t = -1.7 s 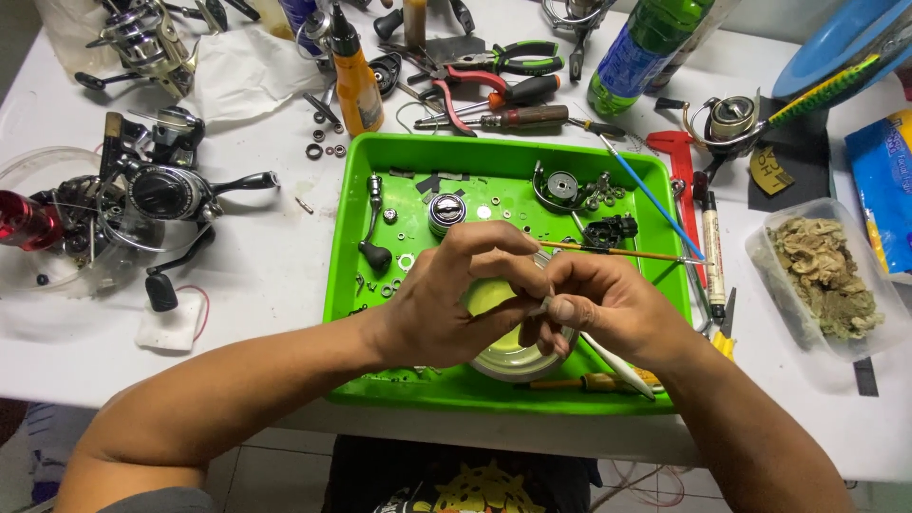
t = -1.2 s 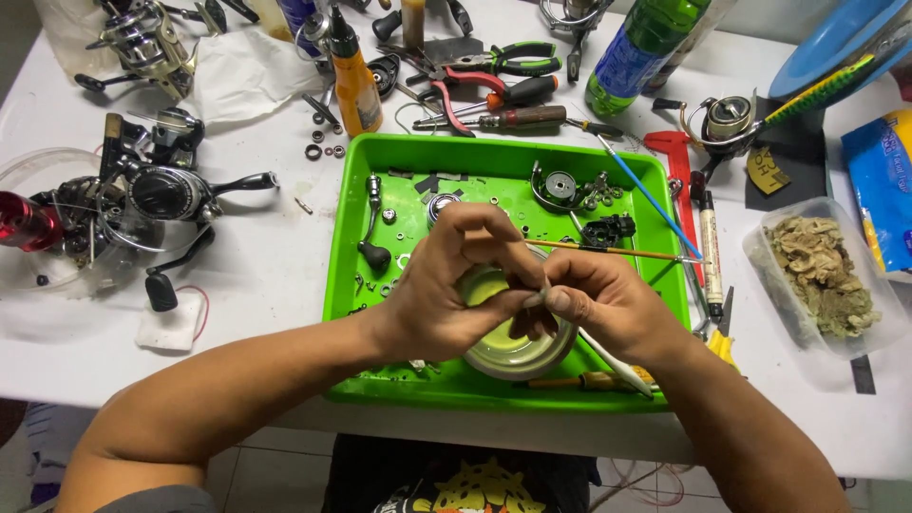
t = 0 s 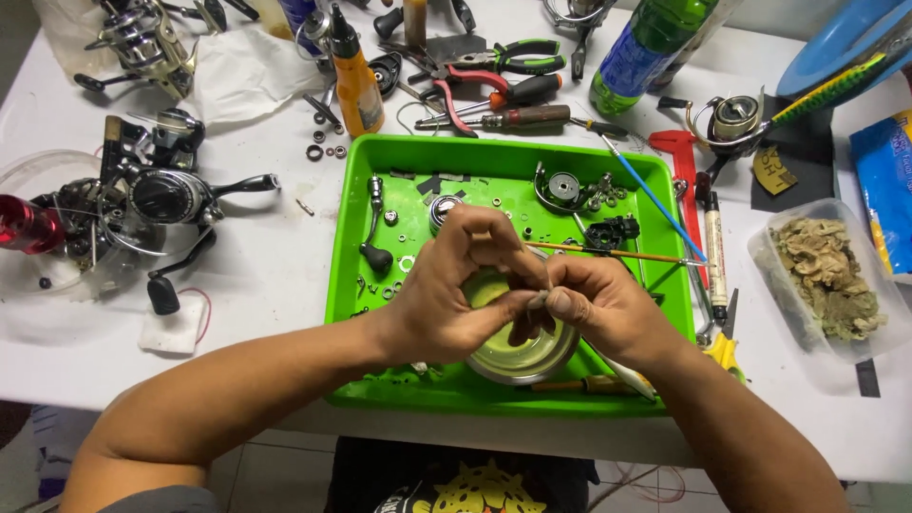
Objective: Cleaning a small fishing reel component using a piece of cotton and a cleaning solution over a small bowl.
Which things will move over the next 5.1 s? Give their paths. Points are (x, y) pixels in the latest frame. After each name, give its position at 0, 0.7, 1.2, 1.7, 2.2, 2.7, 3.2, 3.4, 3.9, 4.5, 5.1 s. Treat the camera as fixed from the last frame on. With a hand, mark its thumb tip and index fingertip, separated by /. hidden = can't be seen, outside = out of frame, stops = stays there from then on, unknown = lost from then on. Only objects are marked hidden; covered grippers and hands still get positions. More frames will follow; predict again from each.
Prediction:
small metal reel component: (543, 296) (544, 298) (545, 295) (545, 292) (546, 290) (543, 270) (552, 287) (552, 290) (548, 279) (549, 284) (544, 278)
small grey-green cleaning pad: (546, 295) (547, 298) (540, 298) (544, 293) (549, 291) (552, 269) (560, 285) (558, 279) (557, 269) (555, 279) (566, 276)
left hand: (534, 290)/(514, 244) (540, 296)/(514, 251) (537, 297)/(516, 248) (541, 294)/(516, 250) (538, 295)/(510, 238) (538, 272)/(548, 248) (542, 290)/(554, 274) (544, 297)/(553, 263) (540, 284)/(543, 248) (541, 283)/(548, 256) (536, 279)/(537, 238)
right hand: (533, 301)/(526, 320) (537, 297)/(523, 319) (536, 293)/(516, 318) (538, 290)/(520, 315) (542, 295)/(519, 310) (570, 268)/(550, 269) (570, 277)/(564, 290) (564, 274)/(561, 294) (569, 264)/(563, 288) (551, 275)/(543, 256) (577, 282)/(568, 277)

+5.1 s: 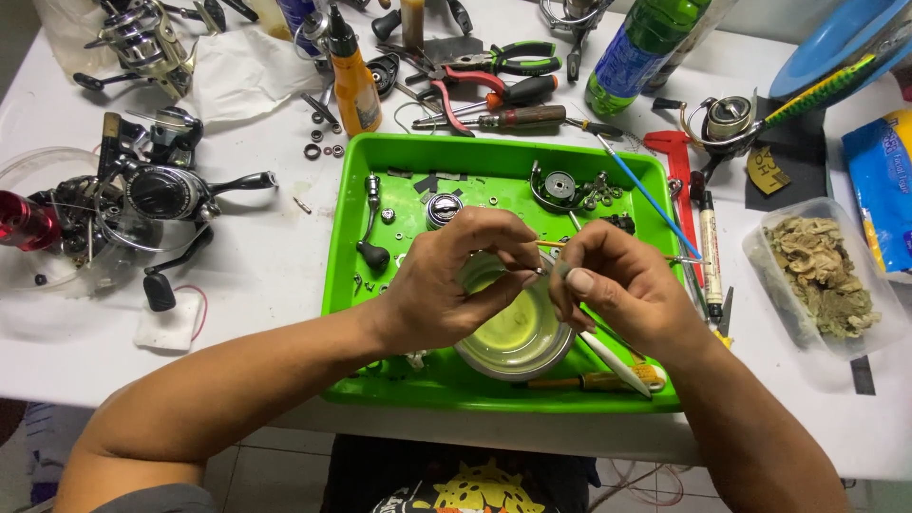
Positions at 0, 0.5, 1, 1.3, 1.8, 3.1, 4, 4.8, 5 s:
small grey-green cleaning pad: (561, 269) (541, 279) (543, 284) (542, 287) (535, 288) (533, 286) (534, 288) (550, 264) (551, 266)
left hand: (531, 272)/(531, 230) (535, 281)/(534, 233) (538, 287)/(532, 238) (536, 290)/(527, 242) (536, 290)/(526, 247) (535, 285)/(519, 242) (532, 285)/(513, 249) (531, 265)/(545, 238) (530, 270)/(541, 254)
right hand: (573, 275)/(563, 271) (546, 286)/(540, 300) (547, 287)/(539, 301) (544, 290)/(538, 304) (546, 294)/(539, 304) (540, 292)/(532, 306) (542, 287)/(530, 301) (576, 280)/(573, 282) (575, 285)/(583, 284)

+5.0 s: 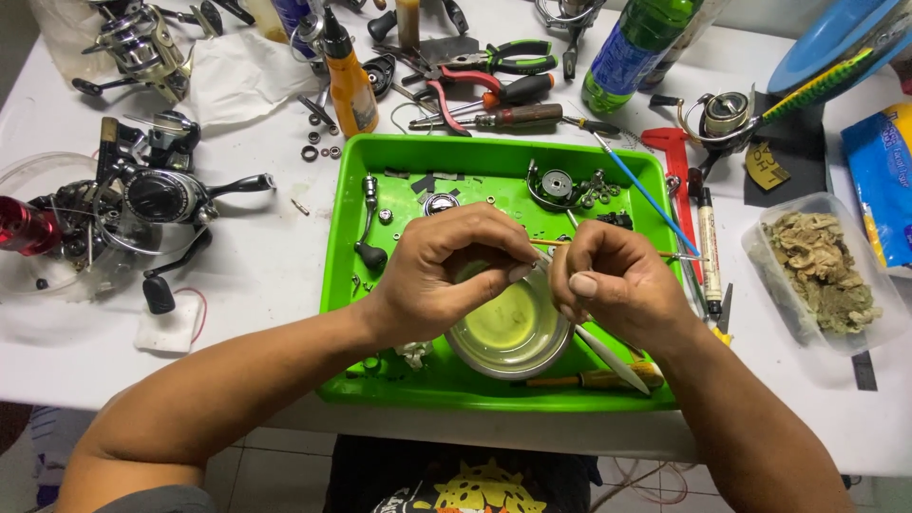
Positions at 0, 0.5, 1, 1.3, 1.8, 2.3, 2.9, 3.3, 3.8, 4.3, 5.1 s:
small metal reel component: (534, 265) (536, 269) (536, 276) (536, 279) (535, 286) (535, 293) (535, 287) (535, 284) hidden hidden (536, 272)
small grey-green cleaning pad: (546, 264) (546, 266) (547, 269) (544, 282) (540, 288) (539, 293) (537, 290) (540, 282) (535, 275) (529, 273) (541, 270)
left hand: (524, 269)/(534, 252) (523, 271)/(534, 255) (528, 277)/(531, 266) (533, 284)/(534, 212) (535, 289)/(541, 226) (530, 292)/(519, 226) (535, 298)/(516, 223) (532, 287)/(514, 217) (531, 282)/(507, 212) (533, 281)/(509, 221) (532, 279)/(503, 216)
right hand: (570, 283)/(579, 282) (558, 283)/(559, 269) (558, 280)/(560, 271) (548, 293)/(545, 284) (541, 294)/(535, 288) (530, 297)/(522, 302) (530, 294)/(524, 302) (531, 285)/(521, 296) (536, 276)/(523, 290) stops

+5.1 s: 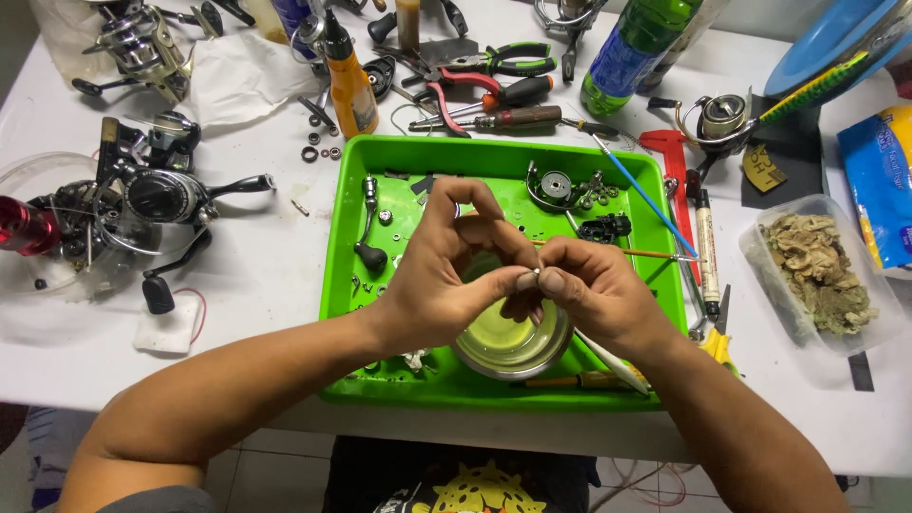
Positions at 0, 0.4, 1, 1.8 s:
left hand: (533, 279)/(505, 216) (537, 282)/(508, 225) (531, 261)/(539, 239) (530, 277)/(531, 228)
right hand: (537, 274)/(524, 287) (537, 275)/(524, 290) (565, 266)/(563, 265) (566, 285)/(564, 269)

